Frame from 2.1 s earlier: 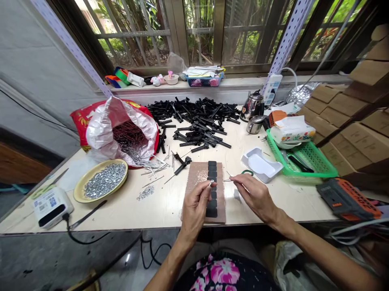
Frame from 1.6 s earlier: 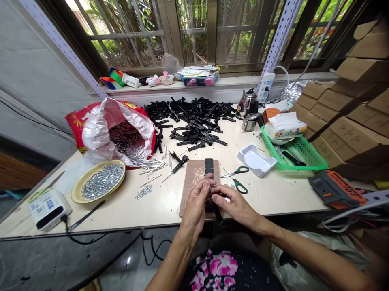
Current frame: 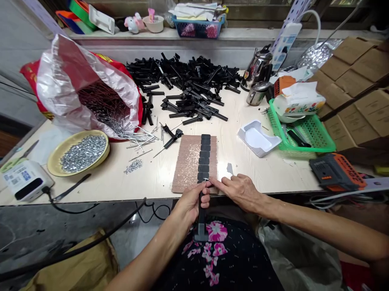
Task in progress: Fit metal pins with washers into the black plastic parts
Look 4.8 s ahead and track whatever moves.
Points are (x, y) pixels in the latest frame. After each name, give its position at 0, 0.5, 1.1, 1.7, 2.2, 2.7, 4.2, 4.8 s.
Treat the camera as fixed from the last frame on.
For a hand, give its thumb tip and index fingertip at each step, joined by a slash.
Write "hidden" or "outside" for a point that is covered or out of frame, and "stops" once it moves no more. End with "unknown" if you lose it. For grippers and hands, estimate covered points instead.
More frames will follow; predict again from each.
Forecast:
green-handled scissors: (216, 184) (212, 181) (218, 180) (235, 162) (235, 171) (226, 169) (222, 178) (226, 174)
black plastic part with metal pin: (201, 217) (199, 214) (201, 198) (188, 205) (188, 210) stops
left hand: (208, 182)/(212, 183) (211, 182)/(211, 185) (207, 186)/(204, 182) (210, 168)/(210, 168) (203, 171)/(204, 163) (202, 170)/(202, 164) (208, 172)/(210, 170) (210, 172)/(212, 168)
right hand: (227, 187)/(211, 179) (226, 189)/(210, 179) (224, 186)/(209, 176) (229, 167)/(222, 158) (226, 165)/(215, 163) (221, 175)/(214, 166) (220, 188)/(211, 172) (221, 187)/(214, 170)

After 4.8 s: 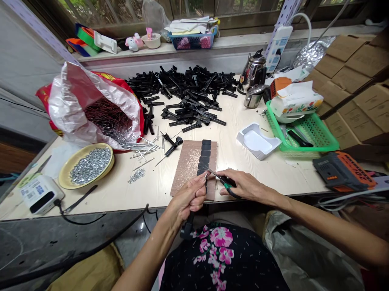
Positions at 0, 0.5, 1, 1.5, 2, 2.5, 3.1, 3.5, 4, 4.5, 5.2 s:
green-handled scissors: (224, 181) (223, 184) (223, 185) (223, 182) (226, 184) (232, 174) (239, 157) stops
black plastic part with metal pin: (189, 218) (186, 217) (186, 217) (188, 213) (187, 214) (189, 212) (202, 195) (219, 188) (229, 170) (229, 168) (234, 168)
left hand: (208, 179)/(211, 175) (208, 178)/(210, 173) (207, 179)/(211, 175) (207, 176)/(210, 174) (210, 178)/(212, 174) (209, 174)/(210, 177) (203, 171)/(206, 172) (201, 165)/(205, 166) (184, 173)/(183, 161) stops
right hand: (221, 193)/(214, 176) (226, 191)/(214, 178) (224, 195)/(213, 178) (225, 191)/(217, 176) (229, 192)/(217, 177) (231, 182)/(225, 167) (241, 162)/(238, 144) (204, 173)/(200, 180) (211, 166)/(211, 170) (213, 164)/(213, 170) (213, 175)/(215, 177)

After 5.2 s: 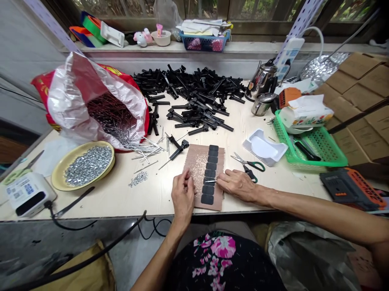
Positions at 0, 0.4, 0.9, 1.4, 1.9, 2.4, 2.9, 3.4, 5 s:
black plastic part with metal pin: (243, 177) (270, 186) (254, 194) hidden hidden hidden hidden hidden hidden
black plastic part with metal pin: (174, 142) (174, 142) (174, 142) (174, 142) (174, 142) (168, 140) (162, 136) (146, 142) (168, 188)
left hand: (191, 179)/(189, 169) (193, 178)/(190, 169) (192, 180)/(190, 171) (230, 200)/(226, 178) (163, 194)/(165, 182) (155, 168)/(160, 162) (154, 147)/(158, 145) (148, 144)/(147, 139) (155, 193)/(157, 178)
right hand: (220, 184)/(222, 185) (240, 184)/(240, 185) (230, 193)/(230, 195) unknown

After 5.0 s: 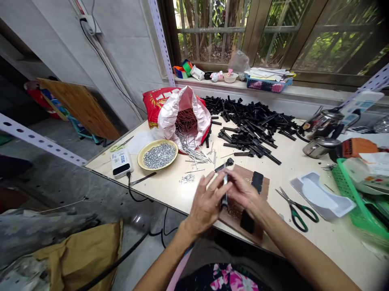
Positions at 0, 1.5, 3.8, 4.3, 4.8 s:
black plastic part with metal pin: (224, 192) (264, 188) (294, 209) hidden hidden
left hand: (216, 192)/(223, 180) (222, 173)/(222, 175) (239, 188)/(236, 177) (210, 183)/(207, 175) (187, 179)/(188, 177)
right hand: (224, 169)/(225, 170) (235, 180)/(228, 176) (265, 201)/(260, 204) outside (216, 173)/(216, 175)

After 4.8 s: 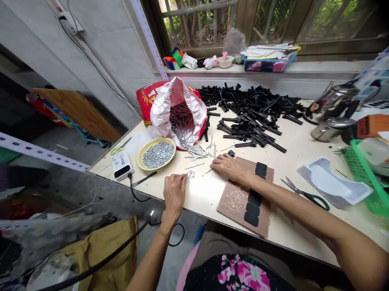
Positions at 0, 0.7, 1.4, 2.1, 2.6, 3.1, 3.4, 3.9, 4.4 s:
black plastic part with metal pin: (224, 159) (229, 167) (247, 180) (251, 179) (249, 182) (261, 184) (262, 185) (263, 187) (261, 190)
left hand: (186, 177)/(187, 175) (197, 169)/(196, 170) (203, 175)/(203, 170) (209, 180)/(208, 181) (213, 184)/(211, 186) (215, 185)/(213, 186) (219, 185)/(217, 187) (223, 187)/(219, 190) (225, 192)/(220, 194)
right hand: (215, 168)/(216, 170) (215, 168)/(209, 166) (215, 177)/(209, 174) (216, 180)/(219, 181) (220, 185)/(220, 183) (226, 185)/(225, 183) (226, 185)/(227, 185) (230, 190)/(229, 188) (232, 193)/(229, 192)

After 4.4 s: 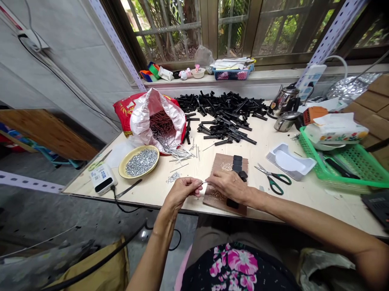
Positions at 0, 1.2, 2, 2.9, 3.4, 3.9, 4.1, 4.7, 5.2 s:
black plastic part with metal pin: (237, 177) (243, 171) (248, 177) (262, 184) (267, 180) hidden hidden hidden hidden
black plastic part: (223, 142) (223, 142) (223, 142) (223, 142) (223, 142) (223, 142) (223, 142) (222, 146) (211, 145)
left hand: (204, 182)/(202, 186) (209, 182)/(207, 187) (214, 182)/(214, 185) (217, 182)/(218, 169) (220, 185)/(222, 174) (224, 184)/(223, 175) (227, 178)/(226, 166) (217, 148)/(219, 138) (219, 141)/(220, 144)
right hand: (212, 183)/(210, 183) (217, 180)/(217, 182) (222, 182)/(222, 183) (241, 172)/(240, 177) (249, 178)/(246, 179) unknown

